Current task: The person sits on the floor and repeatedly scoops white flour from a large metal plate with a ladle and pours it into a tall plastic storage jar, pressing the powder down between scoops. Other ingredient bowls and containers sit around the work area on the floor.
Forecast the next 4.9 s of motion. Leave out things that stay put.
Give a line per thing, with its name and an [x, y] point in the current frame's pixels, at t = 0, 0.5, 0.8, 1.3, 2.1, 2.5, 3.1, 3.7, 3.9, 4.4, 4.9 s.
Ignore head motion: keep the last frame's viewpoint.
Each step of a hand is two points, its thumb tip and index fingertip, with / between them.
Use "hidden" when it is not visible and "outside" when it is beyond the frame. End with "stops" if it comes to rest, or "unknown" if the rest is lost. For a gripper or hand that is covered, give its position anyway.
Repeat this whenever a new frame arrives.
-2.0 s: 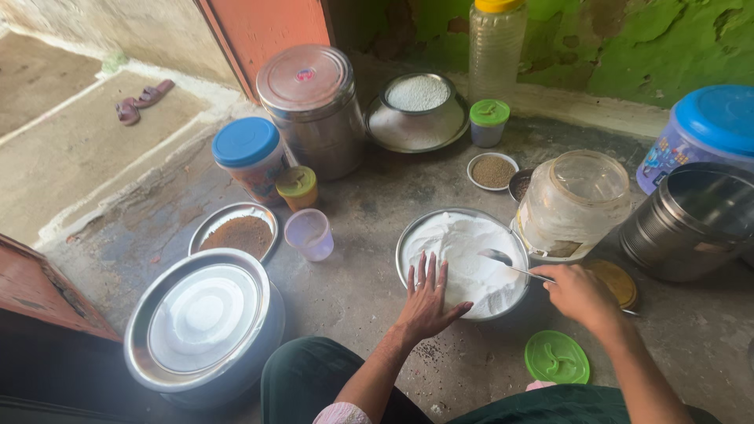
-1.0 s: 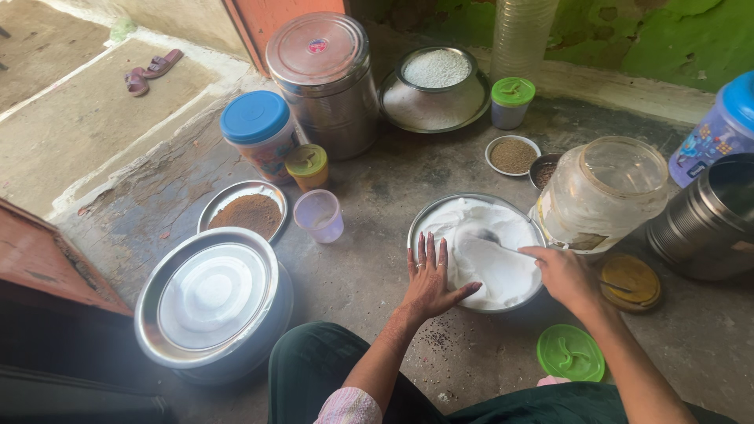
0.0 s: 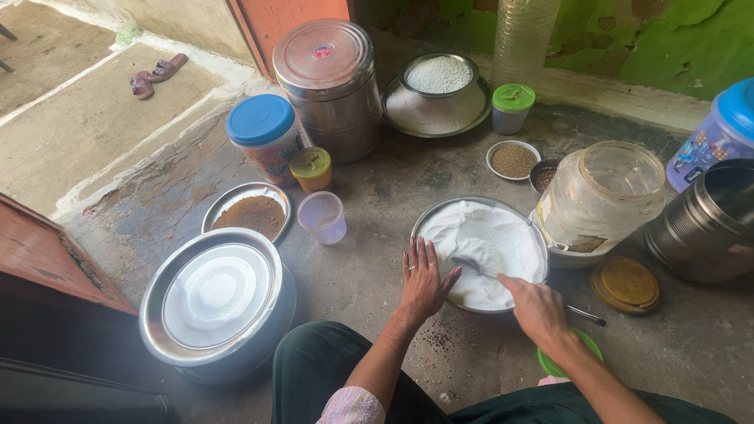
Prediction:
steel ladle: [509, 283] [534, 271] [522, 279] [534, 270] [644, 209] [646, 200] [536, 245] [505, 262] [511, 271] [523, 281] [573, 234]
left hand: [459, 271]/[427, 241] [466, 272]/[436, 243] [471, 277]/[442, 244] [474, 279]/[449, 243] [475, 280]/[452, 241] [476, 281]/[451, 241] [468, 275]/[440, 246] [469, 273]/[440, 246] [467, 274]/[439, 247] [468, 278]/[446, 243] [465, 275]/[444, 238]
right hand: [521, 288]/[503, 275] [540, 278]/[526, 259] [517, 286]/[514, 272] [541, 282]/[532, 265] [643, 220]/[645, 190] [650, 225]/[651, 198] [544, 256]/[531, 238] [518, 269]/[500, 255] [515, 277]/[501, 263] [529, 285]/[518, 272] [585, 249]/[574, 225]

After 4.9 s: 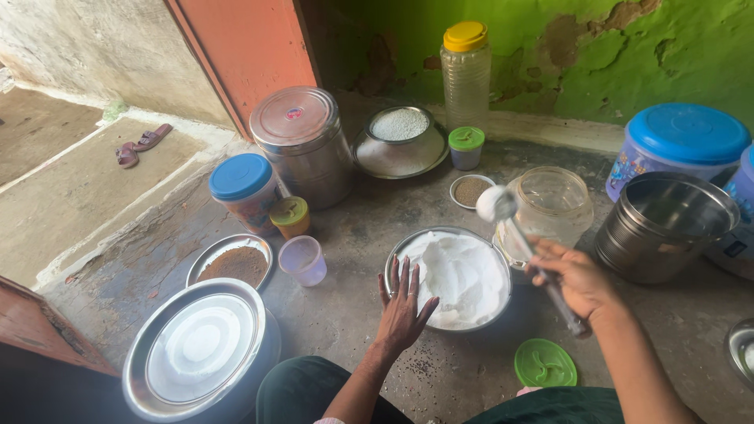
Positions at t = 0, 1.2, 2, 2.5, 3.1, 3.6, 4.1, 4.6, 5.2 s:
steel ladle: [527, 250] [497, 276] [500, 288] [493, 299] [546, 234] [571, 225] [501, 288] [506, 296] [492, 299]
right hand: [538, 262]/[527, 242] [503, 284]/[493, 268] [510, 295]/[500, 284] [495, 301]/[484, 290] [553, 244]/[548, 221] [576, 240]/[572, 217] [511, 294]/[491, 278] [514, 308]/[499, 288] [494, 301]/[486, 289]

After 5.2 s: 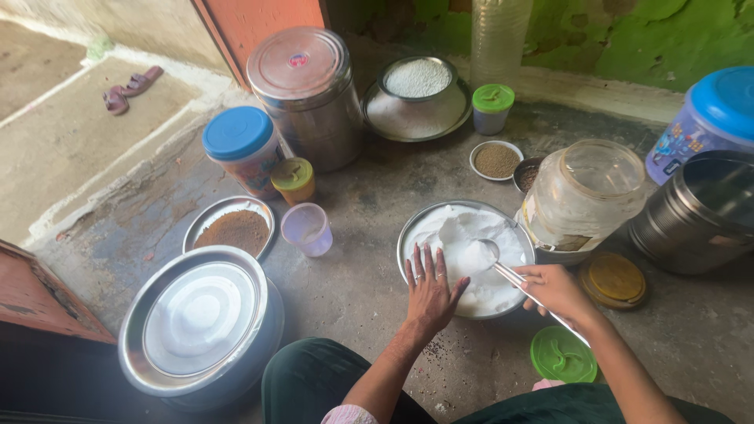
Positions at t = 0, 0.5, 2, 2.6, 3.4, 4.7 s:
steel ladle: [518, 283] [562, 241] [520, 278] [511, 295] [525, 270] [524, 264]
right hand: [521, 286]/[512, 271] [572, 255]/[560, 230] [530, 284]/[515, 272] [512, 296]/[505, 284] [528, 272]/[520, 258] [527, 271]/[516, 251]

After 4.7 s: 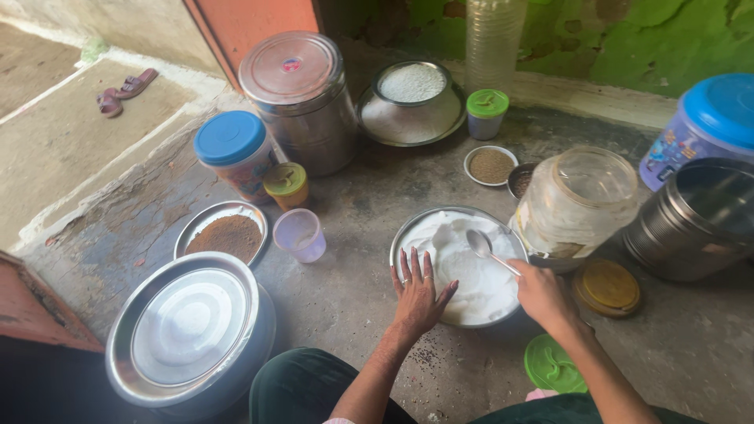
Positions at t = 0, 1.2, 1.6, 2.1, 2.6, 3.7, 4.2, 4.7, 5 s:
steel ladle: [516, 271] [536, 258] [620, 217] [536, 247] [520, 280] [508, 291] [545, 259] [642, 228] [624, 220]
right hand: [519, 278]/[508, 258] [544, 265]/[536, 245] [620, 241]/[623, 211] [546, 261]/[540, 236] [522, 284]/[513, 272] [509, 292]/[498, 279] [554, 267]/[542, 245] [635, 237]/[640, 209] [624, 242]/[629, 216]

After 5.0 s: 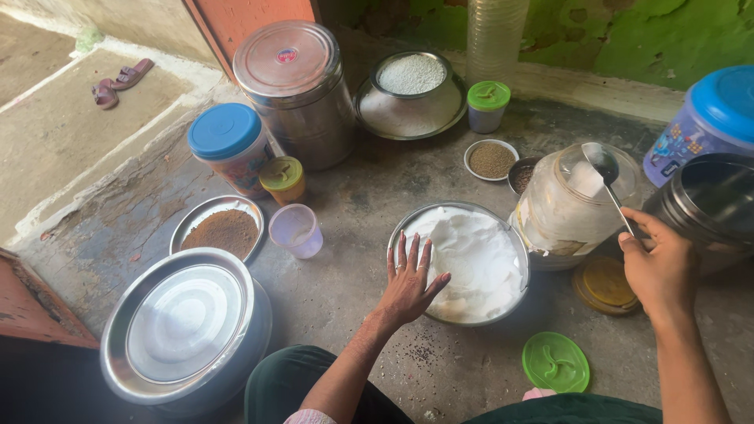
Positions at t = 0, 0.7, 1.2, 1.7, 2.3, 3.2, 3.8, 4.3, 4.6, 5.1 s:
steel ladle: [622, 216] [541, 282] [511, 294] [524, 267] [621, 217] [493, 255] [486, 264] [497, 287] [507, 282] [582, 225]
right hand: [622, 238]/[628, 211] [548, 293]/[536, 273] [517, 301]/[507, 287] [529, 275]/[518, 253] [616, 236]/[623, 207] [500, 271]/[493, 253] [496, 276]/[487, 261] [501, 290]/[490, 278] [515, 282]/[502, 270] [591, 238]/[585, 211]

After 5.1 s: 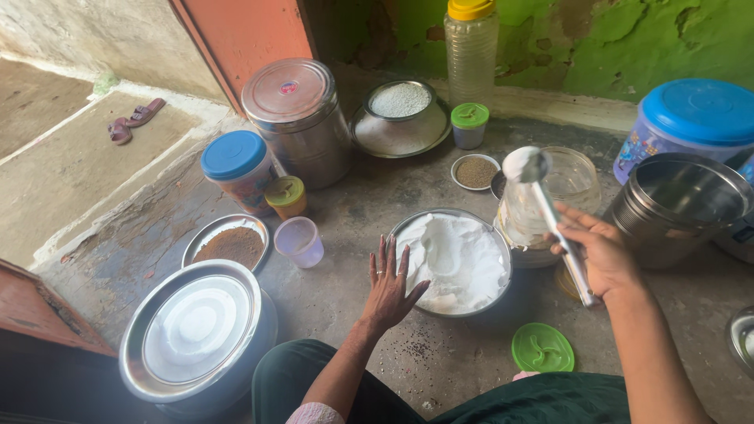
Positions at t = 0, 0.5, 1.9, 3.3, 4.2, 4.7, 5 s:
steel ladle: [553, 220] [593, 199] [483, 294] [588, 198] [462, 296] [476, 290] [504, 270]
left hand: [427, 283]/[405, 245] [427, 284]/[406, 247] [433, 293]/[407, 258] [428, 290]/[408, 258] [421, 294]/[396, 259] stops
right hand: [561, 230]/[555, 208] [588, 223]/[594, 197] [486, 297]/[477, 287] [585, 219]/[588, 196] [472, 304]/[457, 289] [487, 297]/[468, 283] [508, 277]/[498, 263]

